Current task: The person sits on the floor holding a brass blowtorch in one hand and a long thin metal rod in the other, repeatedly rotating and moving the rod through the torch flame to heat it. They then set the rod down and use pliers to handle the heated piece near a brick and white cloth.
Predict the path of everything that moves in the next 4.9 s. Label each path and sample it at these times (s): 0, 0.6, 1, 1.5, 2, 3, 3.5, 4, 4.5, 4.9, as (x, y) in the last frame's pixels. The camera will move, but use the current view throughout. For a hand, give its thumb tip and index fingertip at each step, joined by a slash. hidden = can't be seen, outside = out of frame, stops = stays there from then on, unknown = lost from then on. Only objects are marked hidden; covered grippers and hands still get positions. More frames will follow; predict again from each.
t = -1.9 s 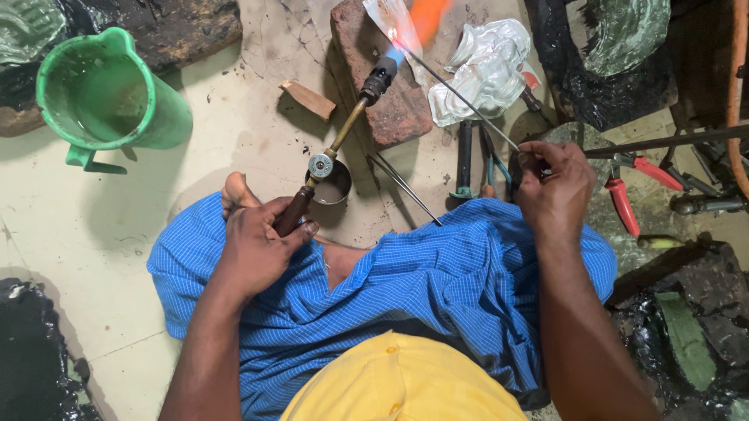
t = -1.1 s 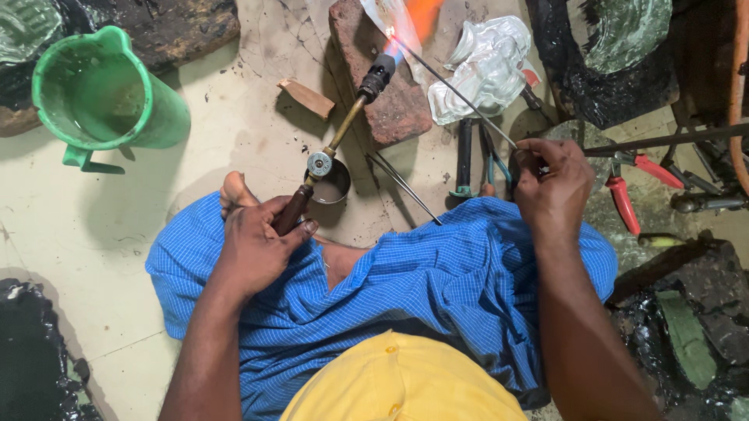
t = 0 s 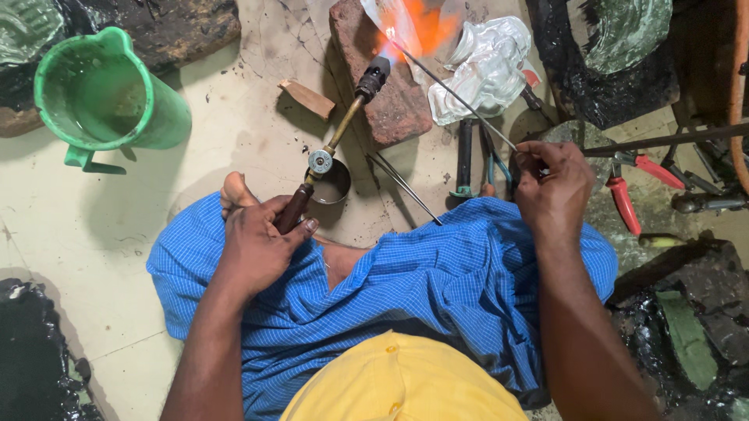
brass blowtorch: (335, 138) (335, 139) (334, 139) (334, 138) (321, 128) (305, 126) (270, 108) (398, 164) (424, 185) (337, 177)
long thin metal rod: (468, 106) (468, 107) (468, 107) (467, 106) (468, 99) (474, 114) (434, 170) (292, 275) stops
left hand: (313, 224)/(302, 208) (313, 225)/(302, 209) (313, 224)/(302, 207) (312, 225)/(301, 209) (309, 220)/(299, 201) (304, 219)/(299, 204) (278, 211)/(270, 200) (351, 267)/(338, 247) (370, 270)/(359, 230) (304, 257)/(292, 224)
right hand: (524, 159)/(524, 145) (528, 161)/(525, 145) (523, 159)/(523, 146) (526, 157)/(522, 143) (525, 154)/(523, 141) (526, 164)/(528, 154) (497, 243)/(491, 218) (380, 265)/(388, 209) (398, 223)/(429, 224) (325, 188)/(343, 198)

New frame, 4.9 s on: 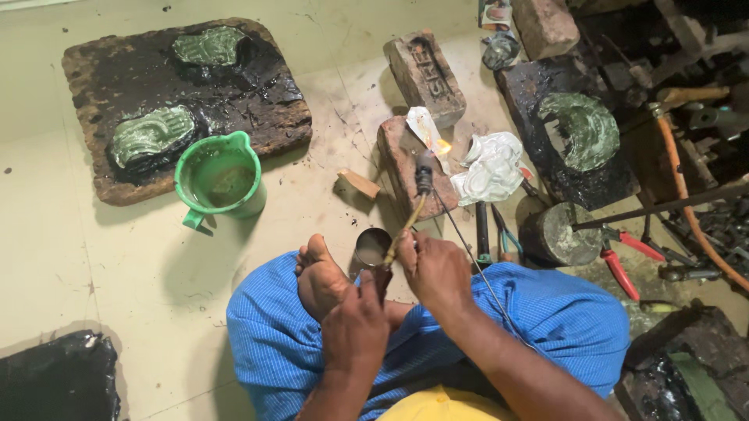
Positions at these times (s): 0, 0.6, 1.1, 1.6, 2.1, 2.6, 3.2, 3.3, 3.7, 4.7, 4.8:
brass blowtorch: (405, 232) (272, 237) (270, 232) (265, 229) (265, 229) (270, 231) (269, 230) (269, 231) (268, 231) (278, 228) (278, 226)
long thin metal rod: (475, 262) (475, 254) (544, 197) (514, 145) (514, 153) stops
teal-handled pliers: (503, 232) (503, 232) (503, 232) (503, 232) (504, 222) (507, 222) (478, 209) (471, 203) (473, 199) (458, 224) (458, 225)
hand-shaped silver piece: (427, 133) (427, 133) (427, 133) (427, 133) (427, 133) (427, 133) (427, 133) (427, 133) (427, 133) (411, 174) (411, 175)
left hand: (372, 298)/(363, 271) (274, 301)/(258, 290) (273, 293)/(257, 285) (270, 290)/(252, 284) (271, 291)/(253, 287) (273, 292)/(257, 286) (273, 290)/(256, 286) (273, 290)/(256, 288) (273, 289)/(256, 286) (275, 289)/(264, 283) (276, 287)/(263, 281)
right hand: (401, 236)/(411, 247) (494, 300)/(508, 299) (552, 218)/(556, 220) (525, 197)/(525, 186) (499, 230)/(517, 231) (500, 231)/(510, 233) (490, 199)/(481, 210) (481, 195)/(478, 209) (484, 189)/(480, 201) (464, 230)/(458, 241) (468, 227)/(462, 240)

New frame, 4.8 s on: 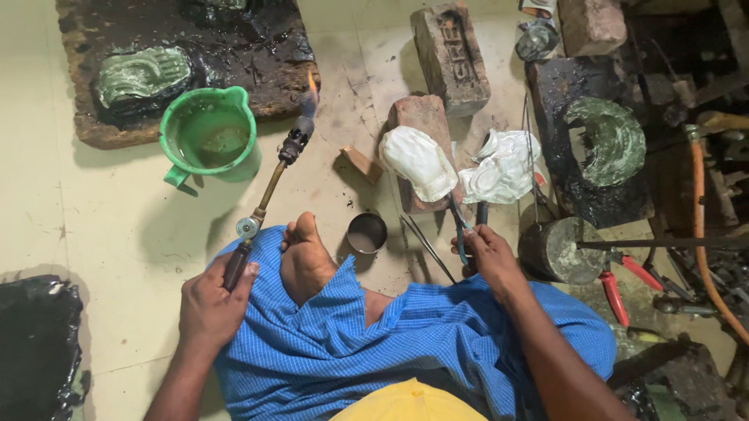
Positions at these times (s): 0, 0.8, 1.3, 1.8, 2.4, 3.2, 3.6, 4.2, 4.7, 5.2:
teal-handled pliers: (459, 225) (463, 214) (481, 220) (444, 210) (411, 207) (433, 209) (432, 202) (380, 174) (393, 176) (434, 183)
hand-shaped silver piece: (418, 163) (440, 139) (466, 135) (448, 129) (433, 134) (435, 131) (456, 123) (437, 129) stops
right hand: (468, 229)/(460, 241) (462, 231)/(453, 234) (478, 242)/(463, 238) (454, 216)/(444, 221) (418, 208)/(401, 214) (448, 210)/(430, 217) (439, 207)/(427, 216) (386, 170)/(374, 175) (394, 162)/(381, 165) (437, 211)/(429, 225)

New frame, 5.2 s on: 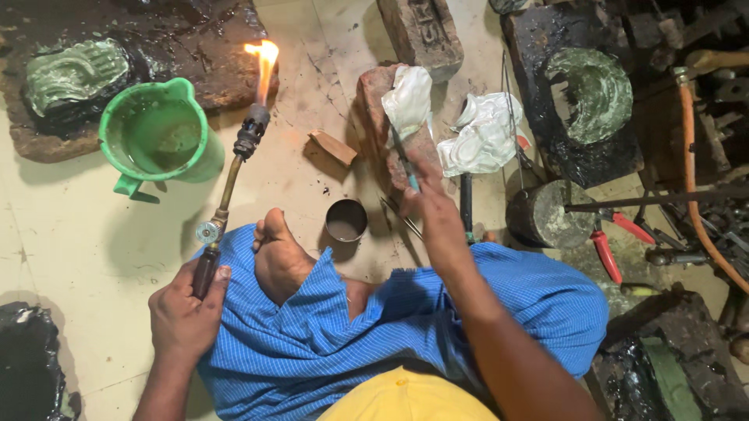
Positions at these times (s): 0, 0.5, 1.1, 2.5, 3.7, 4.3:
teal-handled pliers: (405, 164) (395, 180) (380, 160) (389, 151) (482, 213) (470, 207)
hand-shaped silver piece: (407, 101) (407, 101) (407, 100) (374, 93) stops
right hand: (412, 194)/(406, 209) (410, 176)/(399, 200) (392, 159)/(371, 170) (389, 159)/(396, 176) (482, 228)/(493, 219) (427, 240)/(427, 232)

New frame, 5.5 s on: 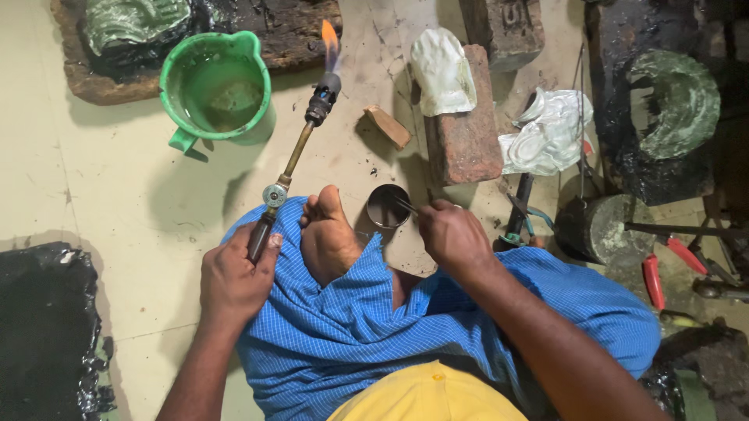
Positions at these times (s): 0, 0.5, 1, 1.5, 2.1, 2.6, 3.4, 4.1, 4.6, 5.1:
long metal tweezers: (417, 212) (421, 221) (420, 226) (413, 223) (408, 232) (408, 229) (447, 211) (504, 120) (500, 118) (498, 116)
right hand: (425, 222)/(424, 223) (428, 232)/(426, 233) (428, 235)/(427, 238) (424, 237)/(428, 237) (419, 249)/(419, 246) (421, 245)/(421, 238) (458, 223)/(456, 212) (516, 138)/(517, 129) (512, 138)/(512, 135) (510, 135)/(510, 135)

